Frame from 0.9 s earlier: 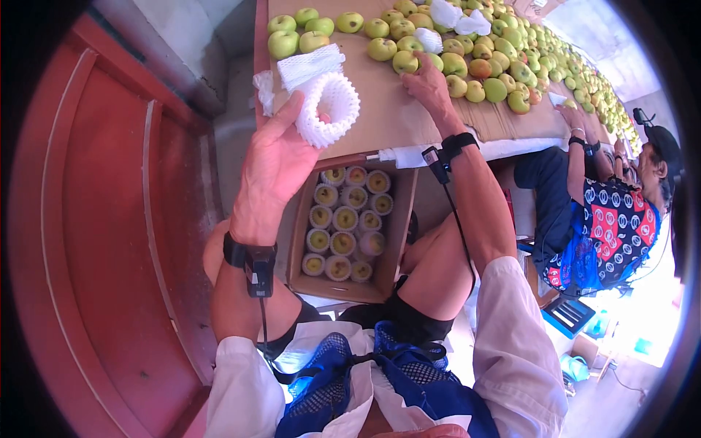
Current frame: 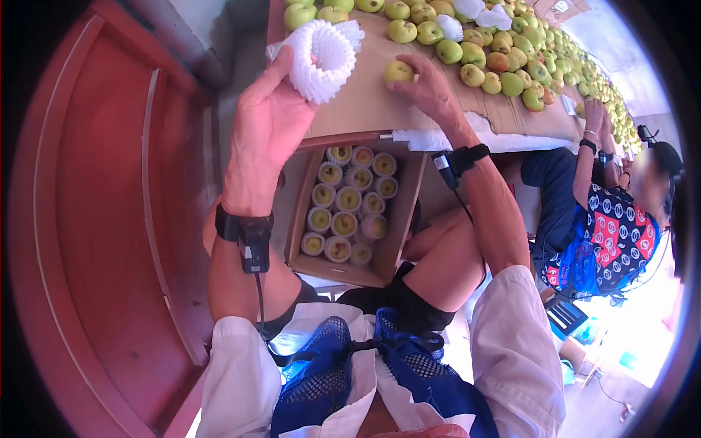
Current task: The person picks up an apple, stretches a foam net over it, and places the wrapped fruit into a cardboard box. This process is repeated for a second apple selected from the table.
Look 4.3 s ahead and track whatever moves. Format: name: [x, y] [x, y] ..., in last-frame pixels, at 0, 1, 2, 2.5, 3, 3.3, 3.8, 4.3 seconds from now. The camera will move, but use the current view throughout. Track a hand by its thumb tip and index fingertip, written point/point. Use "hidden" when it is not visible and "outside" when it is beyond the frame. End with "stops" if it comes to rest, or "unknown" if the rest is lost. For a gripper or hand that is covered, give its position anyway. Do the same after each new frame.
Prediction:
green apple: [399, 73] [396, 94] [397, 102] [391, 92] [386, 95] [389, 91] [396, 83] [403, 82]
white foam net sleeve: [320, 61] [379, 69] [400, 78] [391, 94] [386, 99] [388, 94] [395, 86] [402, 85]
left hand: [282, 49]/[305, 37] [347, 50]/[365, 36] [373, 57]/[381, 49] [368, 77]/[370, 81] [363, 81]/[360, 83] [366, 78]/[366, 81] [368, 75]/[374, 74] [374, 75]/[379, 77]
right hand: [394, 85]/[401, 59] [415, 54]/[381, 62] [422, 60]/[410, 70] [408, 76]/[402, 83] [403, 76]/[399, 83] [408, 69]/[400, 75] [418, 61]/[408, 66] [423, 56]/[414, 61]

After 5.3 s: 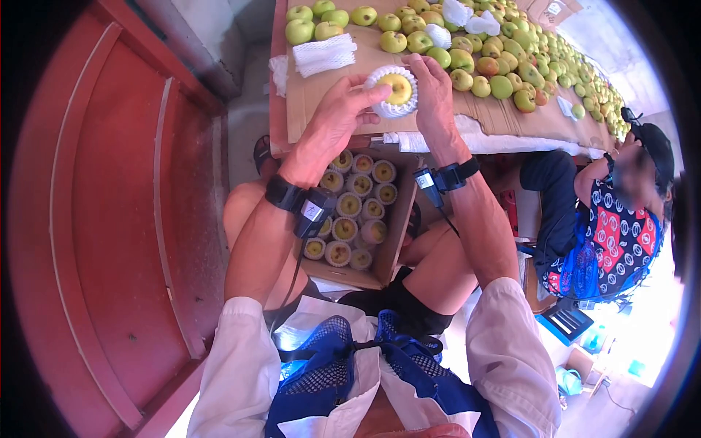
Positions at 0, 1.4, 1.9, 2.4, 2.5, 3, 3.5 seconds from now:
green apple: [393, 90] [396, 82] [399, 83] [393, 85] [392, 85] [375, 85] [368, 105]
white foam net sleeve: [392, 92] [395, 84] [398, 84] [392, 86] [391, 86] [374, 87] [366, 107]
left hand: [384, 86]/[383, 82] [387, 87]/[390, 81] [380, 87]/[384, 81] [374, 86]/[379, 79] [373, 86]/[377, 78] [356, 85]/[362, 77] [357, 103]/[358, 94]
right hand: [418, 57]/[405, 60] [438, 56]/[420, 57] [438, 53]/[417, 53] [423, 55]/[410, 54] [420, 56]/[408, 55] [403, 64]/[406, 56] [363, 132]/[367, 75]

